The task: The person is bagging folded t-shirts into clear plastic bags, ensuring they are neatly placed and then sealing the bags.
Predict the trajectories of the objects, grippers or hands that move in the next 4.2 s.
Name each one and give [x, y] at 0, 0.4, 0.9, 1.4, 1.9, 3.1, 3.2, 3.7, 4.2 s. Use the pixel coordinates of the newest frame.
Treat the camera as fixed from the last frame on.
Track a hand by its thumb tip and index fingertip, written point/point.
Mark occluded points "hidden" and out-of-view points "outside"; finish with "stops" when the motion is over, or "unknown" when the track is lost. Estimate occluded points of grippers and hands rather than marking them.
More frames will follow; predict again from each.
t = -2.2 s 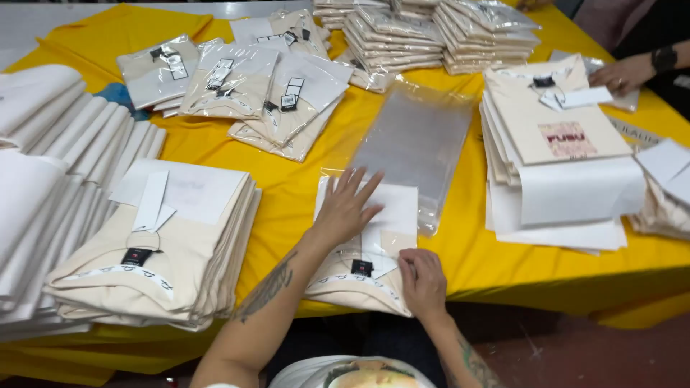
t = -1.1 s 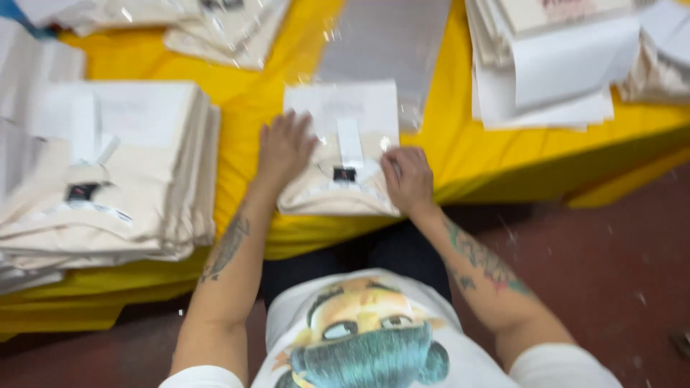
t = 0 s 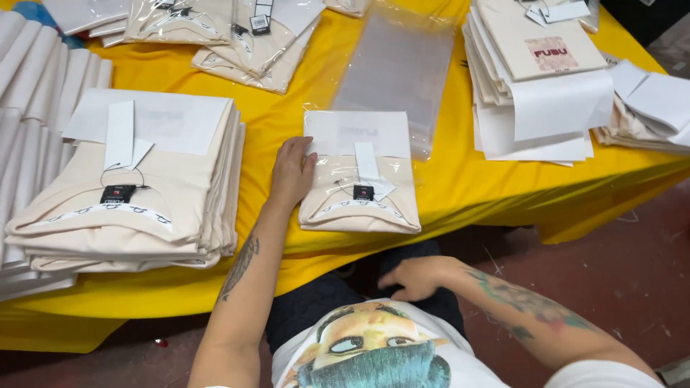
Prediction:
folded cream t-shirt with white paper and tags: [359, 172] [356, 172] [357, 179] [354, 181] [354, 175] [370, 175] [370, 176] [354, 163] [343, 168]
clear plastic bag: [358, 153] [357, 153] [357, 158] [354, 160] [353, 153] [375, 121] [373, 120] [359, 102] [350, 110]
left hand: [313, 154]/[310, 139] [306, 152]/[303, 138] [306, 158]/[304, 145] [308, 159]/[305, 143] [302, 158]/[302, 142] [329, 224]/[328, 209] [345, 222]/[344, 212] [344, 201]/[343, 186] [337, 199]/[334, 190]
right hand: [387, 293]/[376, 281] [368, 249]/[327, 228] outside [335, 98]/[333, 67] [326, 147]/[317, 126] [350, 156]/[352, 150] [353, 144]/[356, 150] [338, 142]/[346, 148] [383, 132]/[380, 132]

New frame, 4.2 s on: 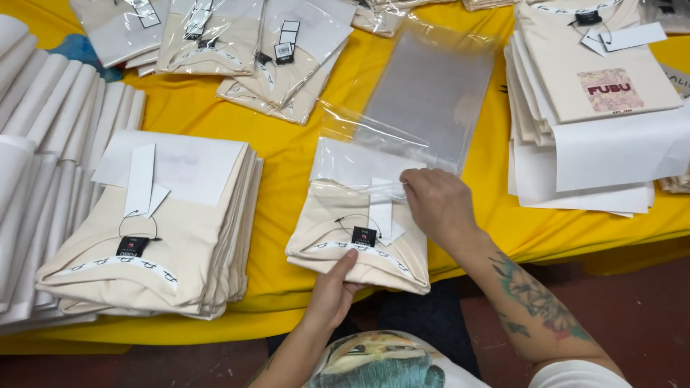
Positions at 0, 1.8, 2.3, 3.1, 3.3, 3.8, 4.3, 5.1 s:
folded cream t-shirt with white paper and tags: [363, 216] [381, 204] [343, 139] [356, 178] [357, 180] [358, 175] stops
clear plastic bag: [372, 160] [368, 228] [341, 165] [353, 202] stops
left hand: [354, 252]/[353, 236] [380, 226]/[381, 225] [369, 216]/[363, 185] [390, 237]/[409, 216] [406, 245]/[412, 215] [402, 234]/[410, 211] [402, 231]/[412, 211] [351, 246]/[359, 208]
right hand: [407, 184]/[403, 184] [327, 312]/[317, 306] [343, 292]/[348, 298] [671, 183]/[689, 180] outside [385, 168]/[379, 130] [351, 164]/[350, 135] [345, 214]/[337, 186]

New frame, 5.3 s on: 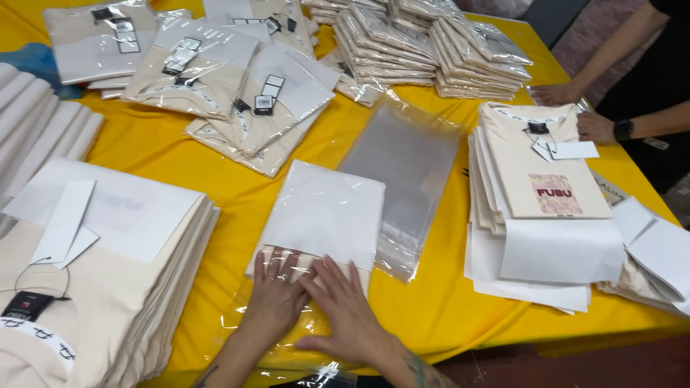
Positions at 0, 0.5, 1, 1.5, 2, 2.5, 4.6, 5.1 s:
folded cream t-shirt with white paper and tags: [321, 228] [326, 237] [331, 232] [327, 239] [328, 236] [329, 239] [320, 252] [320, 252]
clear plastic bag: [314, 257] [319, 262] [325, 264] [324, 266] [325, 259] [326, 260] [318, 282] [318, 282]
left hand: [312, 293]/[318, 264] [319, 311]/[345, 283] [331, 254]/[334, 219] [356, 217]/[352, 195] [356, 216]/[352, 194] [355, 217]/[351, 196] outside outside
right hand: [296, 339]/[301, 277] [362, 362]/[360, 338] [358, 331]/[347, 305] [359, 337]/[359, 330] [369, 340]/[371, 329] [363, 348]/[359, 311] outside outside/[589, 349]

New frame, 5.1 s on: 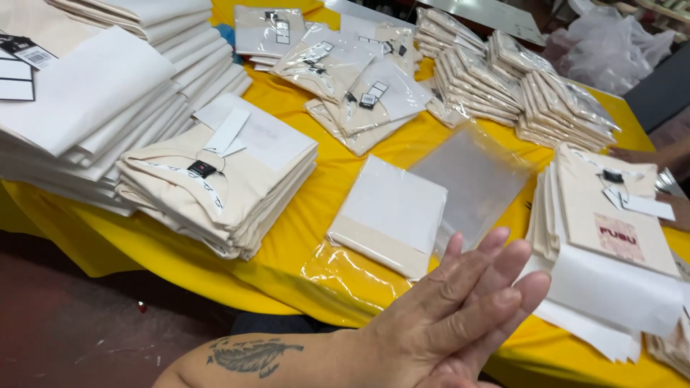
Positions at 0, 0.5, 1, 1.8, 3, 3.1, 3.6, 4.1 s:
folded cream t-shirt with white paper and tags: [390, 217] [390, 217] [397, 211] [398, 219] [400, 204] [397, 205] [400, 202] [403, 204]
clear plastic bag: [378, 236] [378, 236] [391, 230] [393, 236] [391, 227] stops
left hand: [489, 367]/[519, 291] [468, 207]/[477, 156] [386, 202]/[387, 188] [354, 278]/[364, 252] [335, 272]/[336, 261] [340, 273]/[341, 263] [352, 273]/[352, 269] [357, 273]/[357, 273]
right hand: outside/[618, 358] [493, 203]/[523, 160] [385, 209]/[390, 189] [387, 206]/[392, 188] [372, 233]/[378, 205] [371, 235]/[379, 205] stops

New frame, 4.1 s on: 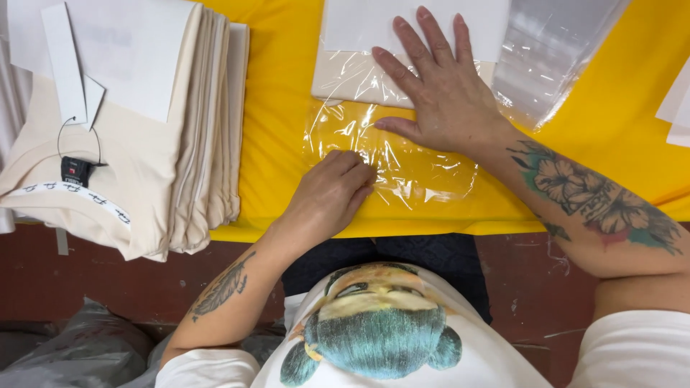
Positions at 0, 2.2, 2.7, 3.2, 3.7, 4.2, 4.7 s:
folded cream t-shirt with white paper and tags: [412, 32] [404, 24] [413, 18] [409, 39] [401, 36] [405, 38] [389, 39]
clear plastic bag: [404, 81] [387, 89] [396, 79] [404, 72] [395, 94] [401, 88] [388, 83]
right hand: [375, 124]/[373, 45] [424, 110]/[409, 61] [446, 175]/[448, 167] [461, 196]/[473, 192] [453, 207]/[455, 177] [482, 215]/[476, 200] [471, 217]/[464, 207]

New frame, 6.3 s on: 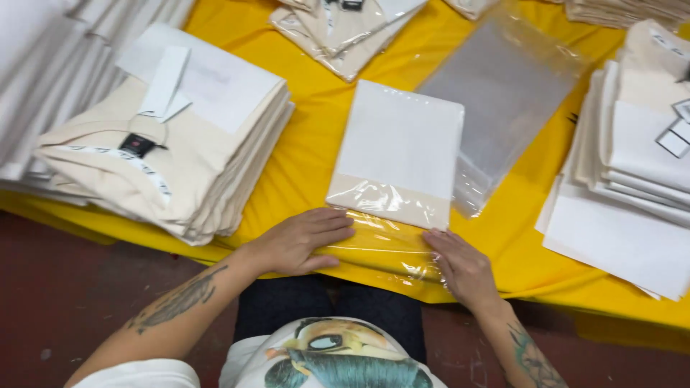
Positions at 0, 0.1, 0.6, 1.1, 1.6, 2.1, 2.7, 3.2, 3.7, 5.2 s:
folded cream t-shirt with white paper and tags: [398, 154] [398, 154] [404, 152] [410, 134] [410, 130] [417, 133] [418, 139] outside outside outside
clear plastic bag: [392, 181] [395, 179] [402, 151] [407, 139] [407, 137] [412, 138] [417, 141] outside outside outside
left hand: [343, 262]/[357, 232] [331, 270]/[344, 227] [340, 181]/[349, 176] [348, 147]/[347, 146] [401, 177]/[407, 165] [416, 159]/[412, 139] [388, 184]/[392, 135] [347, 80]/[347, 64] [411, 106]/[405, 86] [199, 195]/[192, 167]
right hand: [435, 254]/[425, 238] [444, 246]/[431, 233] [459, 188]/[448, 198] [453, 163]/[448, 173] [452, 160]/[452, 168] [456, 154]/[457, 165] [463, 134]/[457, 136] [469, 97]/[476, 69] [424, 130]/[442, 113] [265, 70]/[246, 85]

